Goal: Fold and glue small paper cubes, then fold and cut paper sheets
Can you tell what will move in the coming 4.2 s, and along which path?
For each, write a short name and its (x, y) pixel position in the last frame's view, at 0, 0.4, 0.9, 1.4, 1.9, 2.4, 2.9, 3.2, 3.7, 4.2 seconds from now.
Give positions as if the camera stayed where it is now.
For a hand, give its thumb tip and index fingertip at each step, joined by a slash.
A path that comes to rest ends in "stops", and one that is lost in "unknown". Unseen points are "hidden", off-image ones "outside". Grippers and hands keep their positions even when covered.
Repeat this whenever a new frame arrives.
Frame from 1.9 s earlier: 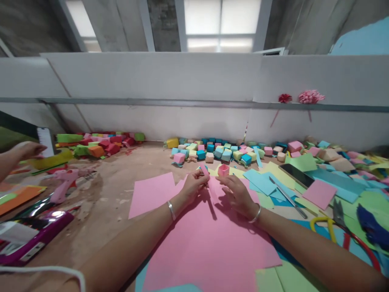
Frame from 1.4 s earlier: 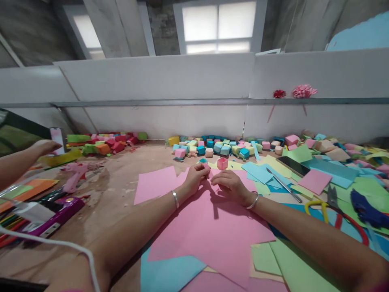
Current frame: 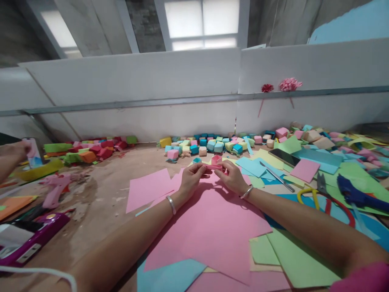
narrow pink paper strip: (213, 167) (211, 168) (213, 168) (215, 168) (216, 171) (217, 176) stops
left hand: (208, 166)/(209, 168) (208, 165)/(208, 168) (209, 168)/(208, 169) (210, 168)/(208, 170) (214, 173)/(213, 175) (215, 175)/(215, 177) stops
right hand: (216, 170)/(216, 168) (215, 170)/(218, 173) (218, 168)/(219, 171) (223, 164)/(223, 171) (222, 164)/(222, 169) (218, 171)/(223, 176) (216, 176)/(217, 174) (216, 175)/(216, 173) (218, 176)/(217, 176) (220, 176)/(216, 177)

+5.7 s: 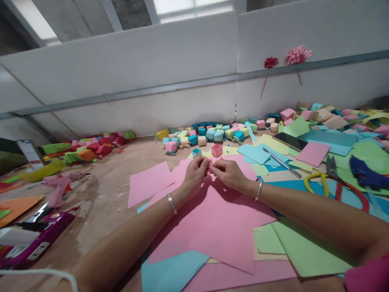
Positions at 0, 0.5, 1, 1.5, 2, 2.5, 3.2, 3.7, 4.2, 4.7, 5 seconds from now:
left hand: (212, 159)/(209, 166) (213, 162)/(211, 163) (212, 161)/(211, 162) (215, 165)/(213, 164) (217, 166)/(213, 164) (216, 163)/(212, 166) (215, 163)/(210, 165) (215, 167)/(211, 166) (215, 174)/(214, 173) (214, 174)/(213, 174) (215, 171)/(213, 171)
right hand: (211, 167)/(220, 176) (215, 165)/(217, 170) (218, 163)/(216, 165) (217, 163)/(217, 168) (216, 163)/(214, 167) (214, 164)/(213, 167) (214, 165)/(212, 156) (219, 166)/(210, 162) (220, 170)/(214, 171) stops

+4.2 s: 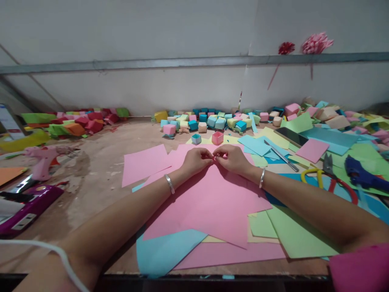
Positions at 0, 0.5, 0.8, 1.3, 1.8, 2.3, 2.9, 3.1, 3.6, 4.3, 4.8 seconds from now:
narrow pink paper strip: (214, 157) (213, 157) (214, 156) (213, 150) stops
left hand: (214, 161)/(213, 160) (212, 161)/(212, 160) (214, 158)/(212, 158) (214, 153)/(210, 150) (214, 152)/(211, 150) (215, 150)/(215, 149) (213, 149)/(215, 153) (210, 146)/(214, 146) (214, 152)/(213, 148) (213, 150)/(211, 149) (216, 153)/(214, 146)
right hand: (219, 157)/(213, 158) (219, 158)/(214, 159) (219, 156)/(214, 157) (217, 152)/(214, 154) (215, 152)/(214, 151) (219, 153)/(217, 155) (218, 151)/(216, 155) (219, 149)/(216, 152) (215, 151)/(212, 147) (216, 154)/(215, 153) (218, 150)/(216, 149)

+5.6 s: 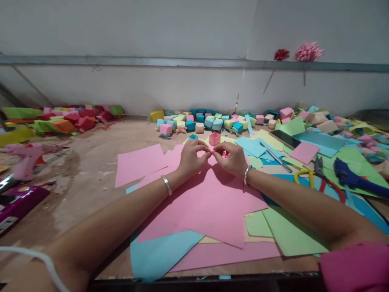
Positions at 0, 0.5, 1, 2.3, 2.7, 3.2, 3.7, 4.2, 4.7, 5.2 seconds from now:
right hand: (216, 153)/(214, 153) (216, 152)/(216, 156) (218, 152)/(217, 155) (214, 157)/(202, 151) (208, 157)/(203, 155) (214, 151)/(210, 147) (215, 153)/(215, 154) (216, 148)/(214, 150) (216, 150)/(217, 154) (214, 152)/(215, 157)

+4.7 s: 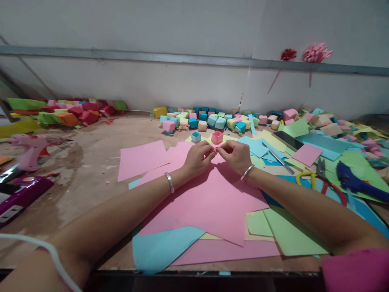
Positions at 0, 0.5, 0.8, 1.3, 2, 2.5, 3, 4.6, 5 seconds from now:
narrow pink paper strip: (215, 149) (215, 149) (217, 151) (211, 149) (214, 151) (226, 148) (214, 137) (221, 150) (222, 150)
blue hot glue gun: (353, 181) (353, 181) (353, 181) (353, 181) (353, 181) (353, 181) (353, 181) hidden (288, 115)
left hand: (215, 152)/(213, 157) (215, 152)/(213, 158) (216, 154)/(215, 159) (212, 151)/(212, 156) (217, 153)/(214, 157) (209, 138)/(207, 139) (217, 143)/(213, 144) (223, 151)/(220, 156) (223, 153)/(220, 156)
right hand: (218, 148)/(220, 152) (217, 150)/(218, 156) (220, 149)/(221, 156) (218, 153)/(210, 155) (212, 150)/(218, 154) (239, 125)/(238, 135) (220, 138)/(219, 142) unknown

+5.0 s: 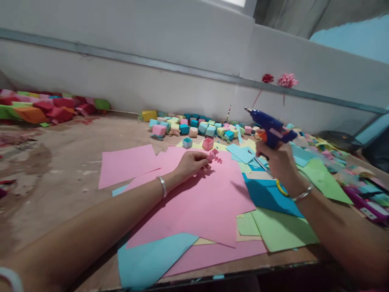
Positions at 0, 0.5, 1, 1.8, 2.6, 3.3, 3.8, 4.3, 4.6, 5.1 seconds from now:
narrow pink paper strip: (214, 156) (222, 160) (221, 162) (220, 164) (212, 154) stops
blue hot glue gun: (270, 128) (248, 154) (243, 154) (240, 164) (236, 163) (230, 168) stops
left hand: (216, 159)/(212, 162) (220, 169)/(222, 164) (216, 172)/(211, 169) (215, 174)/(216, 169) (198, 162)/(201, 160) (200, 167)/(205, 167) stops
right hand: (256, 142)/(258, 139) (231, 165)/(236, 158) (229, 166)/(235, 167) (224, 178)/(226, 176) (229, 174)/(233, 176) (226, 180)/(228, 181) stops

